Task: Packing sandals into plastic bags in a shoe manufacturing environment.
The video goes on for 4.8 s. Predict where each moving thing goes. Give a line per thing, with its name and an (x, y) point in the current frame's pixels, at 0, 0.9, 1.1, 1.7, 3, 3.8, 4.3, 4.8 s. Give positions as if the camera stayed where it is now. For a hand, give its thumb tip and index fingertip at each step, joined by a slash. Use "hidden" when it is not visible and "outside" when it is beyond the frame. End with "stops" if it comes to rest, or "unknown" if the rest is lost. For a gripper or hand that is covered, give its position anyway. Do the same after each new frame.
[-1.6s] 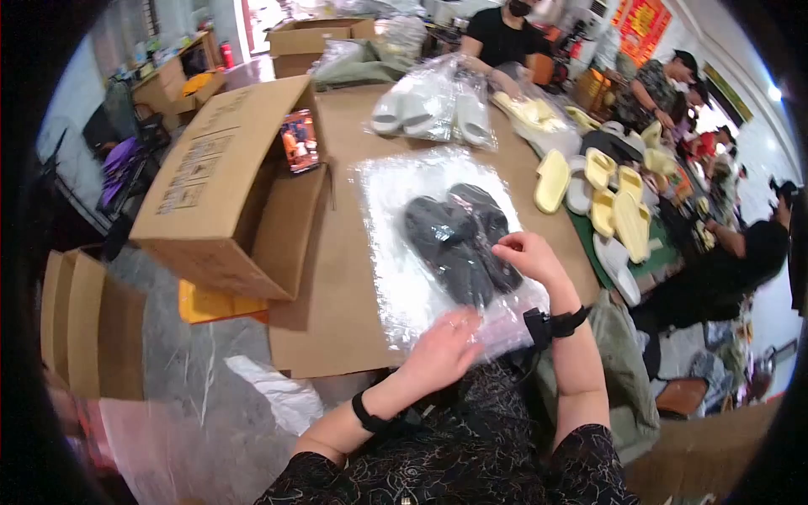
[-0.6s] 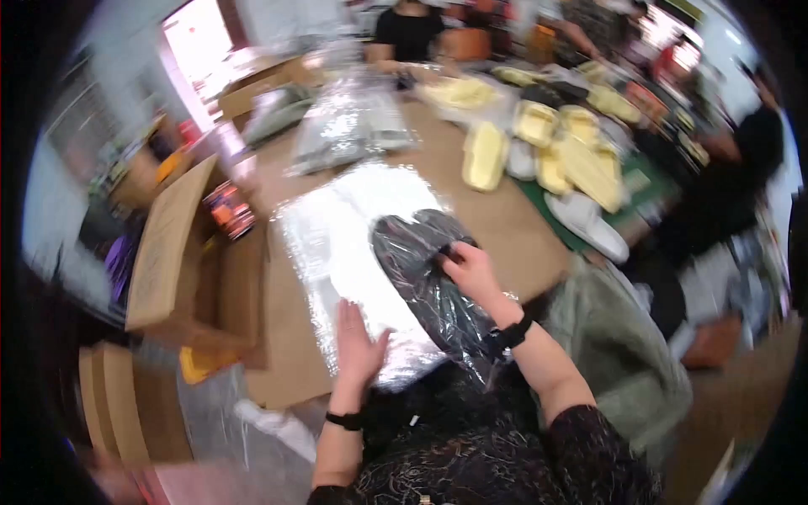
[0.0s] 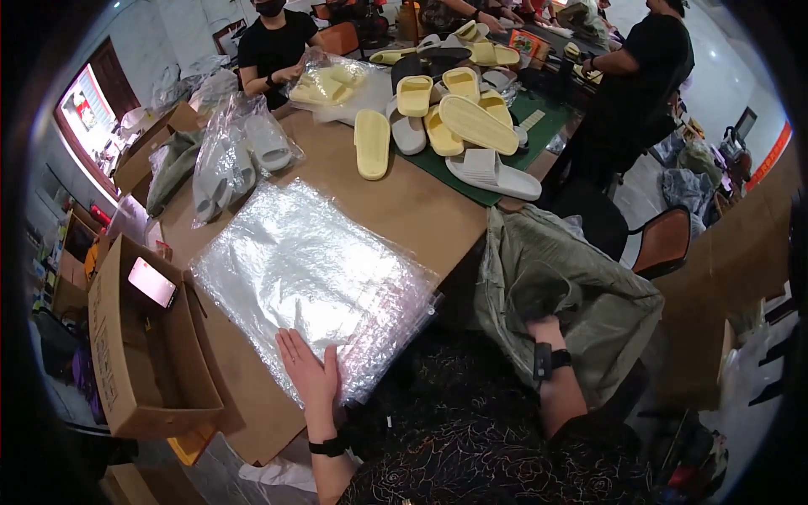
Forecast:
pair of light gray sandals: (494, 174) (443, 153) (399, 161) (349, 277) (302, 283) (331, 288) (364, 262) (428, 262)
left hand: (331, 349)/(291, 331) (334, 352)/(293, 335) (333, 349)/(291, 334) (337, 344)/(296, 328) (340, 345)/(302, 328) (338, 345)/(301, 330) (341, 343)/(298, 328) (358, 338)/(333, 308)
right hand: (531, 321)/(529, 306) (451, 165)/(457, 160) (415, 162)/(414, 160) (339, 307)/(328, 294) (294, 254)/(298, 249) (334, 291)/(340, 280) (364, 263)/(377, 258) (441, 261)/(439, 253)

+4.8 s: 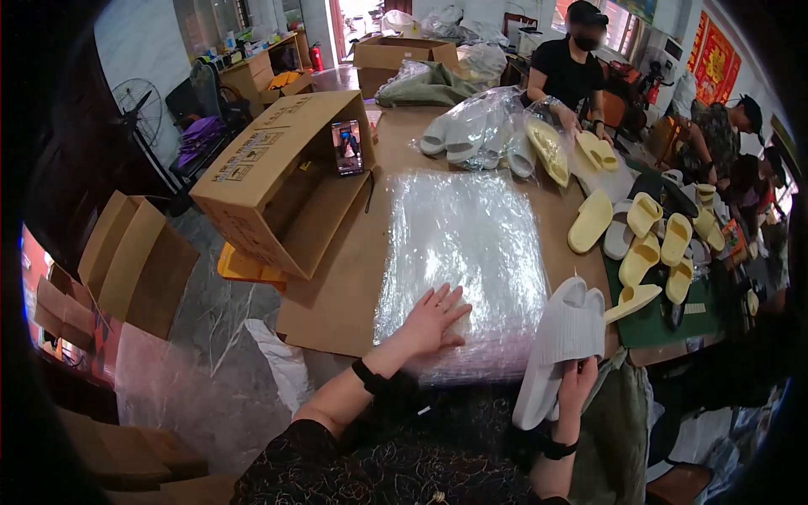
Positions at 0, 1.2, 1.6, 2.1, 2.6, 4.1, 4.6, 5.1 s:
pair of light gray sandals: (563, 343) (521, 370) (577, 374) (499, 370) (502, 326) (482, 277) (618, 396) hidden
clear plastic bag: (461, 271) (470, 273) (468, 273) (466, 274) (479, 285) (479, 292) (605, 408) hidden
left hand: (462, 342)/(468, 305) (469, 324)/(475, 307) (464, 324)/(470, 298) (460, 300)/(466, 291) (495, 360)/(513, 347) (442, 311)/(430, 273) (426, 305)/(421, 272) (425, 306)/(418, 271)
right hand: (571, 352)/(574, 345) (527, 386)/(536, 382) (582, 388)/(588, 373) (504, 390)/(515, 379) (504, 337)/(518, 336) (485, 272)/(495, 279) (618, 392)/(617, 381) (611, 408)/(610, 404)

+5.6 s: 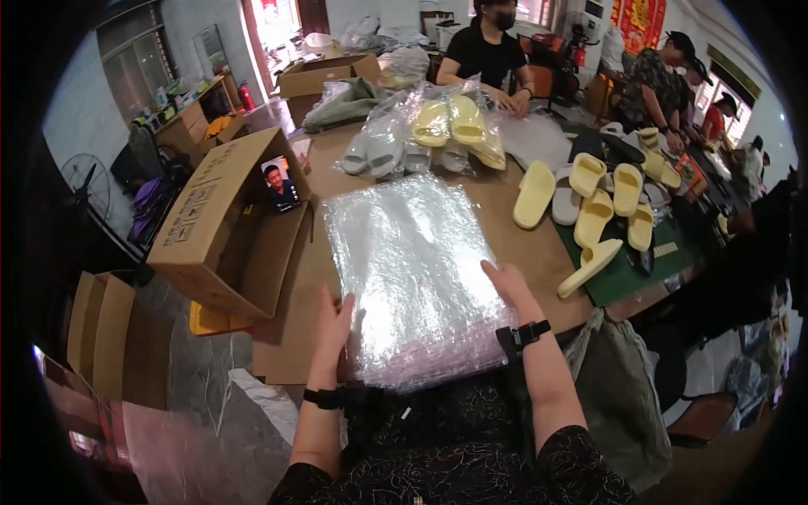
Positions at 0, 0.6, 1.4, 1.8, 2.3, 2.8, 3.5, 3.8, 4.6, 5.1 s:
stack of clear plastic bags: (417, 280) (433, 298) stops
yellow sandal: (590, 266) (593, 261) (522, 236) (557, 262) (580, 261) (580, 261) (580, 261) (580, 261) (641, 235) (690, 240)
yellow sandal: (534, 194) (534, 194) (534, 194) (534, 194) (534, 194) (534, 194) (536, 192) (535, 274) (628, 231) (673, 226)
left hand: (354, 298)/(328, 282) (376, 331)/(339, 297) (419, 344)/(407, 313) (410, 346)/(400, 314) (400, 348)/(391, 316) (398, 352)/(389, 320) (405, 353)/(394, 322) (407, 346)/(397, 317) (394, 348)/(387, 317) (399, 350)/(393, 318)
right hand: (486, 263)/(499, 265) (536, 280)/(567, 269) (549, 298)/(552, 260) (556, 302)/(558, 283) (588, 265)/(603, 265) (608, 228)/(621, 226) (536, 207)/(544, 205) (552, 289)/(556, 284) (635, 231)/(639, 233) (620, 238)/(629, 237)

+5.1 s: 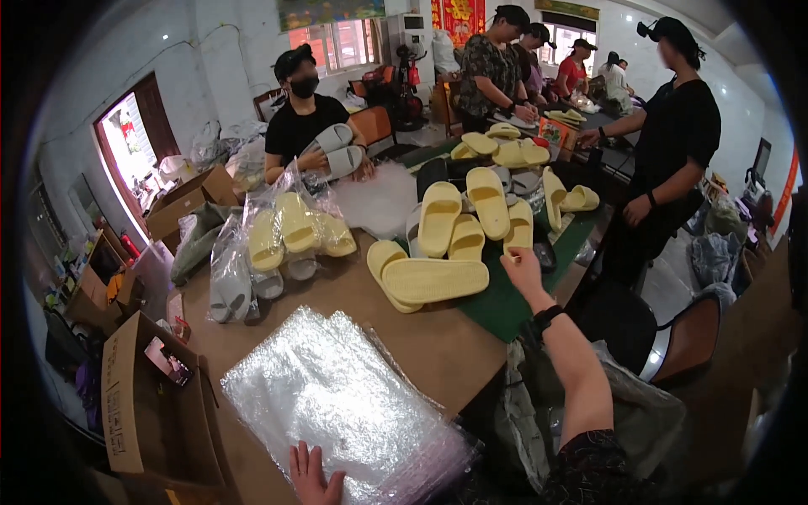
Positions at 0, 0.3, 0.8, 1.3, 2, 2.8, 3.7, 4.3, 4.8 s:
pair of yellow sandals: (420, 278) (417, 276) (390, 290) (240, 387) (308, 430) (323, 416) (431, 447) (419, 455) (426, 451)
left hand: (341, 473)/(319, 450) (343, 473)/(319, 450) (347, 471)/(322, 448) (349, 464)/(325, 441) (351, 465)/(323, 444) (354, 461)/(325, 438) (354, 457)/(333, 433) (347, 456)/(335, 440) (349, 457)/(345, 442)
right hand: (504, 256)/(513, 247) (456, 287)/(472, 258) (423, 277)/(428, 268) (348, 285)/(309, 309) (368, 495)/(358, 504) (330, 395)/(352, 398) (472, 426)/(470, 413) (462, 435)/(458, 421) (468, 434)/(464, 420)

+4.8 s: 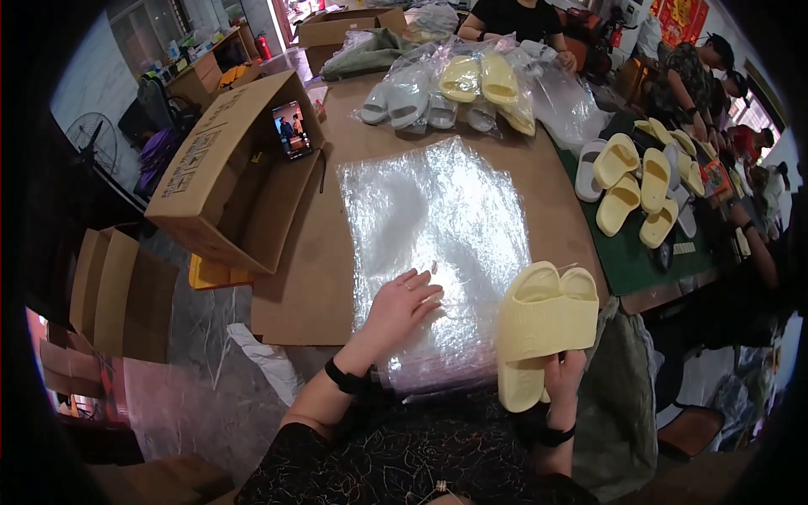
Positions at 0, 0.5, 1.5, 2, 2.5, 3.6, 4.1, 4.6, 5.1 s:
pair of yellow sandals: (545, 328) (550, 335) (498, 334) (490, 324) (469, 248) (455, 250) (563, 306) (573, 391) hidden
clear plastic bag: (442, 268) (445, 277) (446, 268) (463, 291) (460, 274) (454, 268) (557, 325) (566, 400) hidden
left hand: (434, 303)/(438, 287) (428, 277)/(429, 270) (458, 293)/(460, 288) (472, 325)/(478, 318) (484, 374)/(489, 365) (419, 301)/(409, 261) (413, 299)/(398, 259) stops
right hand: (550, 345)/(553, 330) (548, 354)/(555, 336) (502, 350)/(503, 330) (476, 341)/(485, 329) (464, 252)/(479, 262) (447, 249)/(465, 255) (578, 319)/(572, 316) (590, 396)/(584, 397) (600, 234)/(612, 233)

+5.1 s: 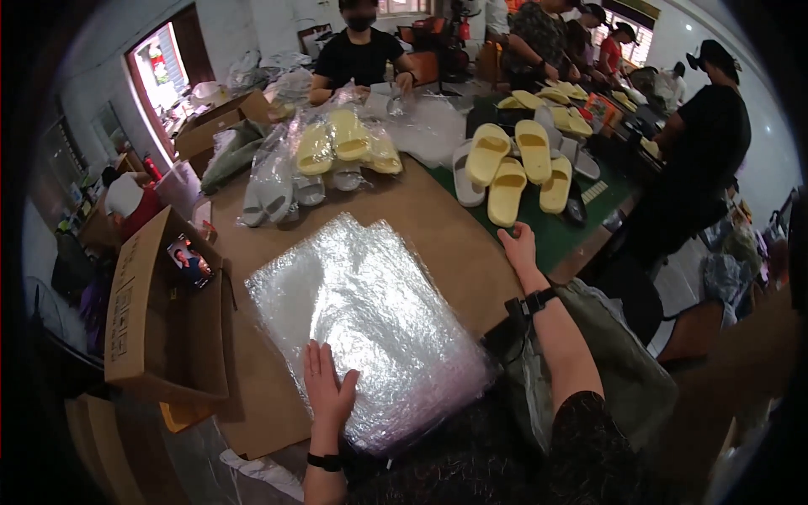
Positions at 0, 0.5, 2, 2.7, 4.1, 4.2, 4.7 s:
yellow sandal: (506, 193) (506, 195) (388, 318) (397, 314) (474, 339) (473, 344) (474, 354)
yellow sandal: (555, 184) (555, 184) (417, 226) (422, 273) (495, 298) (495, 301) (499, 308)
right hand: (501, 230)/(513, 222) (489, 225)/(500, 213) (429, 255)/(430, 246) (411, 307)/(430, 290) (491, 324)/(497, 325) (492, 327)/(493, 323) (498, 338)/(495, 329)

